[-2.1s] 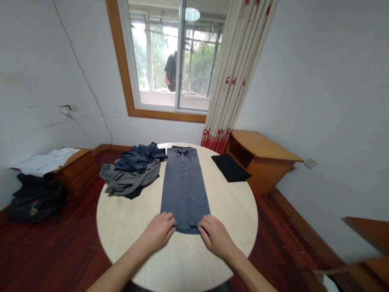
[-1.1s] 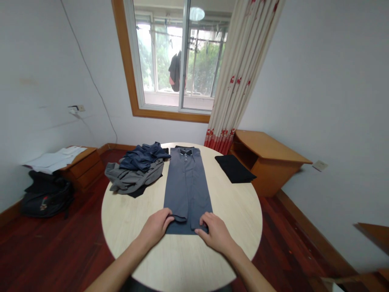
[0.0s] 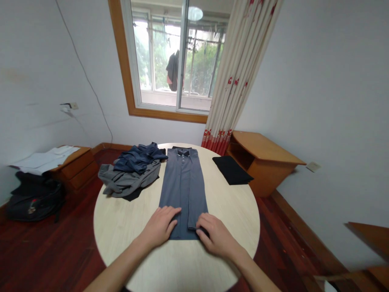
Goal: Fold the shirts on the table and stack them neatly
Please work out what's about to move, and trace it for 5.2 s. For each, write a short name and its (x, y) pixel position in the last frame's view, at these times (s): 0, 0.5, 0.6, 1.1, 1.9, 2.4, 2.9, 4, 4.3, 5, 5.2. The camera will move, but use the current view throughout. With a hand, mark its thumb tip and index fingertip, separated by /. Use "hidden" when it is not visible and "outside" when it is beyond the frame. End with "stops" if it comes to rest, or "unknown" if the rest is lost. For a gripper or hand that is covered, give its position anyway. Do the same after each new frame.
left hand: (176, 221)/(182, 211) (188, 205)/(192, 206) (187, 207)/(191, 209) (193, 221)/(195, 217) (195, 223)/(193, 220) unknown
right hand: (200, 231)/(198, 233) (202, 233)/(199, 234) (200, 232)/(199, 234) (187, 163)/(189, 162) (186, 159)/(188, 156) (185, 156)/(190, 153) (193, 153)/(194, 152) (205, 217)/(205, 220) (209, 217)/(206, 221) (204, 191)/(200, 185) (210, 193)/(204, 187)

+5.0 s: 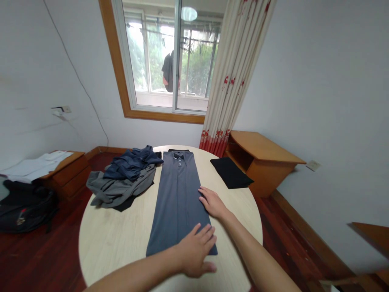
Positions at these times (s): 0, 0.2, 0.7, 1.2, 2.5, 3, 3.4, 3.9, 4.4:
blue-gray polo shirt: (180, 198) (181, 198) (180, 199) (185, 219) (183, 198) (183, 203) stops
left hand: (217, 268)/(220, 239) (182, 230)/(194, 224) (156, 226)/(167, 219) (163, 248)/(169, 255) (160, 218)/(161, 214) (161, 224)/(161, 226) stops
right hand: (201, 198)/(198, 191) (208, 199)/(202, 193) (206, 220)/(198, 214) (221, 243)/(216, 247) (206, 206)/(209, 207) (208, 211)/(211, 213) stops

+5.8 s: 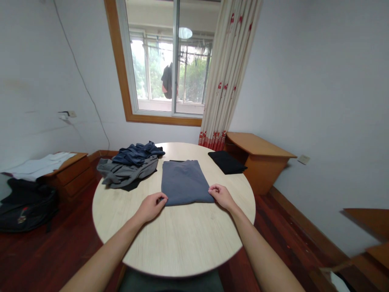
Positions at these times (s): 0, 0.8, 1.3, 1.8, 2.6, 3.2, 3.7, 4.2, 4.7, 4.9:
blue-gray polo shirt: (185, 182) (184, 182) (182, 203) (183, 202) (183, 204) (182, 206) (183, 207) (185, 198) (186, 193) (184, 195)
left hand: (166, 199)/(168, 201) (165, 201)/(166, 202) (158, 218)/(156, 217) (165, 175)/(161, 178) (163, 175)/(163, 173) (163, 173)/(163, 171) (163, 173)/(163, 172) (164, 168)/(165, 167) (164, 164)/(165, 161) (164, 166)/(165, 164)
right hand: (208, 190)/(209, 192) (208, 191)/(208, 191) (211, 212)/(211, 210) (197, 181)/(201, 181) (199, 182)/(200, 180) (200, 183)/(198, 181) (200, 180)/(199, 178) (200, 172)/(198, 172) (203, 169)/(201, 164) (201, 173)/(198, 168)

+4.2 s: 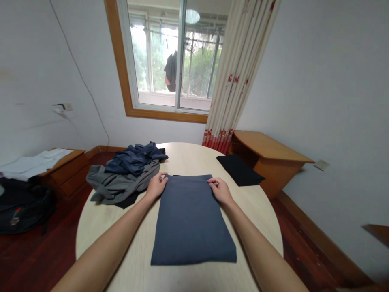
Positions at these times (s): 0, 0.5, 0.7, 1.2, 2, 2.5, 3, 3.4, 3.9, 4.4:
blue-gray polo shirt: (191, 217) (192, 211) (190, 212) (191, 214) (188, 197) (189, 195) (188, 196) (189, 197) (189, 199) (189, 202)
left hand: (167, 178)/(167, 175) (167, 174)/(167, 169) (167, 177)/(167, 173) (176, 184)/(176, 175) (183, 179)/(175, 169) (180, 193)/(174, 183) (163, 206)/(162, 201) (167, 216)/(164, 209) (165, 223)/(161, 218) (166, 228)/(159, 227)
right hand: (210, 184)/(207, 183) (213, 181)/(210, 174) (210, 184)/(206, 177) (205, 185)/(204, 176) (192, 179)/(199, 169) (203, 187)/(205, 180) (214, 204)/(214, 200) (216, 207)/(215, 202) (219, 208)/(218, 207) (218, 215)/(217, 217)

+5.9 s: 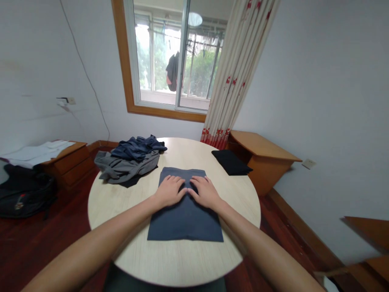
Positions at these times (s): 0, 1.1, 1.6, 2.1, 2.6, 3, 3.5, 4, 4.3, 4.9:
blue-gray polo shirt: (185, 204) (184, 203) (185, 202) (182, 203) (182, 179) (182, 182) (184, 181) (184, 181) (183, 183) (183, 186)
left hand: (187, 190)/(186, 184) (157, 187)/(166, 176) (163, 199)/(171, 198) (161, 199)/(170, 195) (165, 181)/(157, 187) (167, 187)/(157, 188) (166, 188)/(155, 188) (163, 192)/(154, 189) (160, 198)/(151, 195) (166, 178)/(161, 173)
right hand: (188, 190)/(189, 183) (208, 181)/(203, 173) (206, 193)/(200, 187) (200, 208)/(195, 203) (203, 181)/(206, 186) (205, 183)/(206, 182) (210, 181)/(211, 188) (208, 187)/(210, 191) (210, 191)/(215, 195) (200, 173)/(201, 170)

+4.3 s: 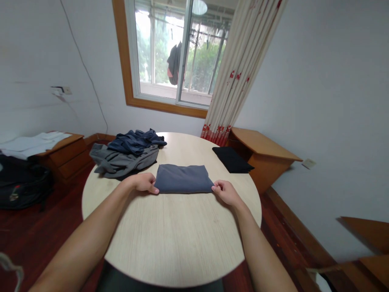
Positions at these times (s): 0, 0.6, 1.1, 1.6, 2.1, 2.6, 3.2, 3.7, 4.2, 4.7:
blue-gray polo shirt: (183, 179) (182, 182) (181, 175) (180, 173) (179, 171) (180, 172) (180, 173) (188, 193) (188, 191) (186, 187)
left hand: (158, 194)/(149, 190) (165, 173)/(160, 169) (162, 163)/(160, 158) (159, 161)/(158, 156) (164, 167)/(162, 158) (179, 175)/(180, 167) (169, 172)/(166, 165) (170, 173)/(167, 171) (168, 170)/(165, 175) (167, 170)/(164, 170)
right hand: (210, 188)/(215, 192) (200, 169)/(202, 166) (201, 171)/(200, 161) (195, 171)/(199, 157) (198, 167)/(196, 164) (182, 173)/(181, 165) (195, 170)/(196, 167) (205, 175)/(208, 176) (204, 173)/(205, 175) (203, 168)/(204, 167)

